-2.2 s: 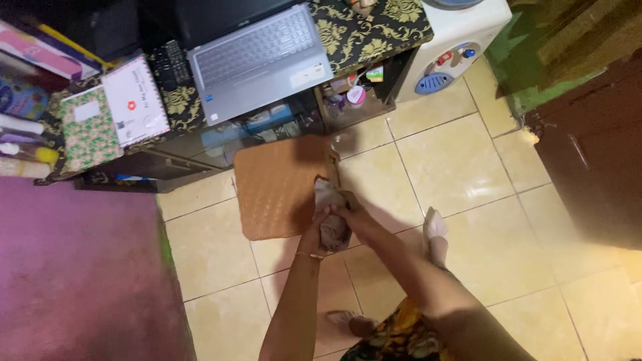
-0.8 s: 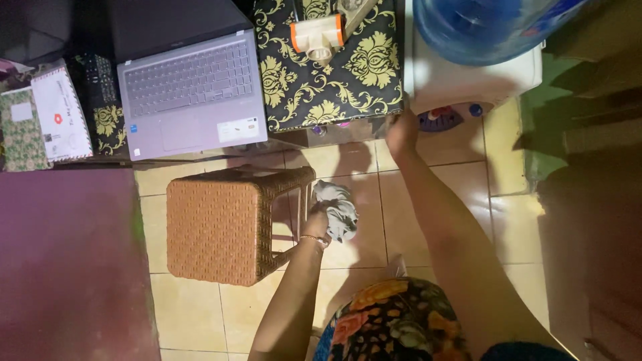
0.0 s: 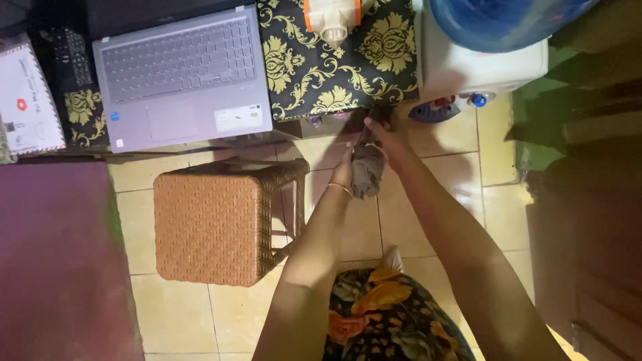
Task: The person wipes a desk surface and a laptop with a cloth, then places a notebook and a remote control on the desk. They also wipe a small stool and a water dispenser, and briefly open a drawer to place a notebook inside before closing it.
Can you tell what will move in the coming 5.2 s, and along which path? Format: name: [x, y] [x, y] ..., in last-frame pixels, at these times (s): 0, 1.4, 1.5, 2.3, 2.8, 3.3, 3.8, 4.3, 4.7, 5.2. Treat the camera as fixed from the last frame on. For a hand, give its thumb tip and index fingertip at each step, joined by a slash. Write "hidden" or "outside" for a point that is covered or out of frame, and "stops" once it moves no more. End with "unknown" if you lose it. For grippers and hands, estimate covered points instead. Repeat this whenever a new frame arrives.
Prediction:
grey cleaning cloth: [367, 170] [303, 151] [305, 147] [316, 143] [316, 150] [316, 154] [339, 176] [295, 72] [388, 67] [575, 194]
dark cabinet door panel: [369, 124] [335, 128] [342, 129] [346, 132] [343, 134] [338, 124] [341, 111] stops
left hand: [349, 144]/[372, 149] [283, 131]/[298, 124] [285, 134]/[299, 128] [303, 128]/[304, 123] [303, 132]/[298, 128] [305, 137]/[301, 131] [319, 166]/[327, 161] [289, 175]/[293, 160] [299, 185]/[303, 170] [406, 190]/[410, 171]
right hand: [368, 121]/[375, 111] [357, 131]/[357, 124] [376, 125]/[377, 120] [366, 126]/[375, 107] [358, 133]/[370, 110] [358, 133]/[377, 99] [334, 192]/[347, 152] [315, 128]/[291, 78] [400, 108]/[382, 76] [591, 207]/[614, 176]

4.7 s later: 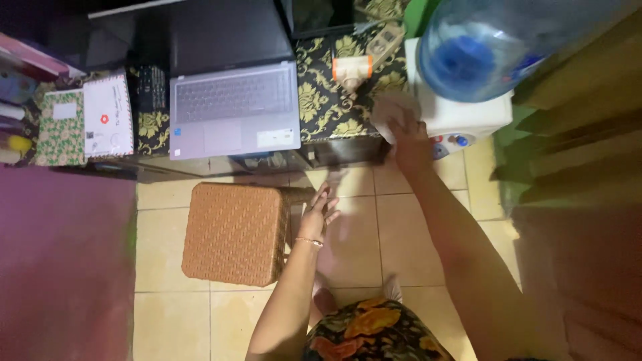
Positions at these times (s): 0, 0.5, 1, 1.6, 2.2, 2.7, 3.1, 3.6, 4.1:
grey cleaning cloth: [393, 112] [519, 201] [565, 175] [447, 147] [410, 148] [381, 206] [378, 229] [383, 233] [395, 200]
dark cabinet door panel: [346, 151] [346, 151] [346, 151] [346, 151] [346, 151] [346, 151] [346, 151] [368, 223] [357, 204]
left hand: [324, 192]/[326, 183] [405, 195]/[408, 183] [482, 181]/[480, 172] [431, 191]/[425, 183] [390, 211]/[384, 202] [363, 238]/[357, 236] [363, 263]/[359, 263] [363, 268]/[365, 269] [357, 226]/[352, 226]
right hand: [401, 140]/[390, 118] [530, 209]/[543, 190] [570, 189]/[572, 165] [463, 179]/[445, 159] [414, 168]/[399, 157] [393, 207]/[382, 198] [383, 229]/[380, 220] [385, 233]/[382, 224] [402, 203]/[404, 197]

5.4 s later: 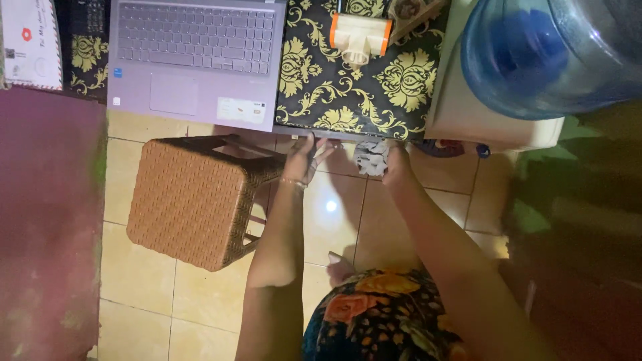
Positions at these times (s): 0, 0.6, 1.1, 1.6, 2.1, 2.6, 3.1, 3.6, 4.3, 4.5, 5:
grey cleaning cloth: [372, 157] [370, 158] [369, 159] [363, 153] [358, 149] [357, 149] [360, 148] [346, 140] [351, 138] [371, 141] [391, 126]
dark cabinet door panel: [336, 135] [335, 133] [337, 135] [324, 135] [320, 136] [320, 137] [324, 133] [321, 128] [321, 132] [316, 132] [309, 130]
left hand: [309, 135]/[313, 130] [300, 133]/[302, 124] [299, 130]/[293, 125] [290, 128]/[276, 117] [285, 128]/[275, 119] [284, 128]/[278, 119] [293, 127]/[280, 122] [294, 125]/[274, 121] [298, 129]/[293, 119] [298, 129]/[276, 118] [303, 131]/[284, 125]
right hand: [389, 134]/[390, 131] [382, 139]/[382, 144] [375, 143]/[378, 140] [359, 137]/[368, 125] [355, 135]/[368, 122] [352, 134]/[372, 116] [352, 133]/[368, 122] [335, 135]/[350, 122] [348, 124]/[358, 110] [375, 135]/[382, 117] [396, 130]/[411, 125]

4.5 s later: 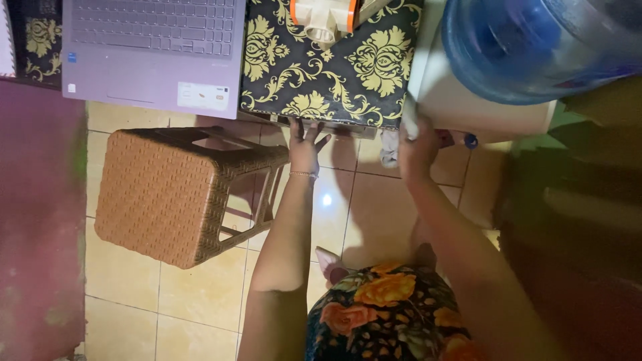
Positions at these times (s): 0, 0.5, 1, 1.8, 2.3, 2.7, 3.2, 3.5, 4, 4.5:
grey cleaning cloth: [395, 138] [419, 124] [422, 119] [426, 111] [399, 57] [404, 92] [384, 116] [440, 141] [444, 153] [443, 154]
left hand: [313, 124]/[289, 112] [319, 127]/[297, 118] [327, 120]/[327, 107] [321, 130]/[307, 120] [365, 161]/[372, 153] [371, 168]/[374, 153] [365, 159]/[361, 135] [383, 158]/[382, 127] [397, 148]/[366, 128] [389, 162]/[376, 153]
right hand: [400, 132]/[408, 111] [426, 130]/[444, 123] [422, 127]/[442, 116] [429, 122]/[449, 107] [378, 68]/[388, 31] [389, 123]/[393, 94] [397, 145]/[383, 127] [404, 156]/[394, 137] [467, 157]/[464, 141] [481, 125]/[480, 117]

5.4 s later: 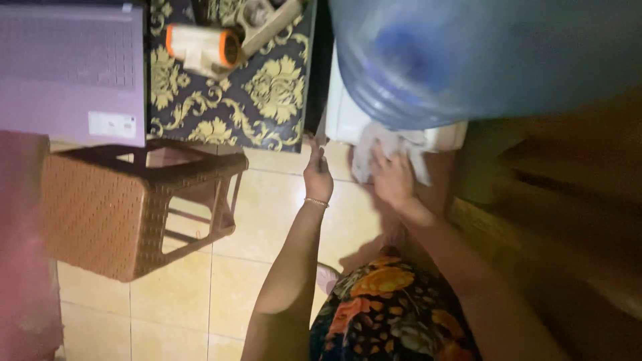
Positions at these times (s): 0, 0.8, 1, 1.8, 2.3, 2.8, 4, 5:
grey cleaning cloth: [386, 150] [397, 126] [337, 111] [377, 137] [326, 120] [402, 135] [370, 168] [336, 230]
left hand: [322, 158]/[313, 138] [317, 178]/[310, 156] [315, 177]/[308, 158] [319, 179]/[315, 156] [326, 174]/[321, 155] [344, 166]/[340, 141] [317, 181]/[313, 160] [311, 241]/[298, 211]
right hand: [374, 170]/[370, 150] [379, 147]/[372, 133] [333, 140]/[321, 125] [364, 150]/[365, 132] [352, 142]/[335, 116] [427, 109]/[432, 85] [395, 166]/[378, 155] [356, 221]/[358, 199]

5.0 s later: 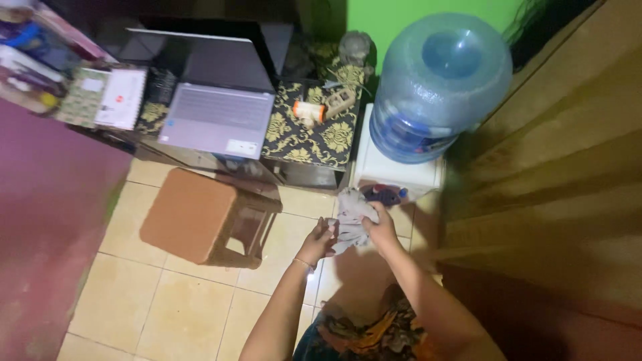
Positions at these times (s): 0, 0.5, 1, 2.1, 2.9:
grey cleaning cloth: [351, 219] [319, 283] [361, 294] [477, 41] [500, 9]
left hand: [332, 227]/[321, 217] [305, 241]/[320, 237] [341, 253]/[360, 251] [373, 179]/[366, 171] [382, 159]/[378, 154]
right hand: [361, 218]/[364, 207] [322, 290]/[320, 269] [383, 279]/[370, 253] [481, 54]/[497, 21] [429, 111]/[424, 77]

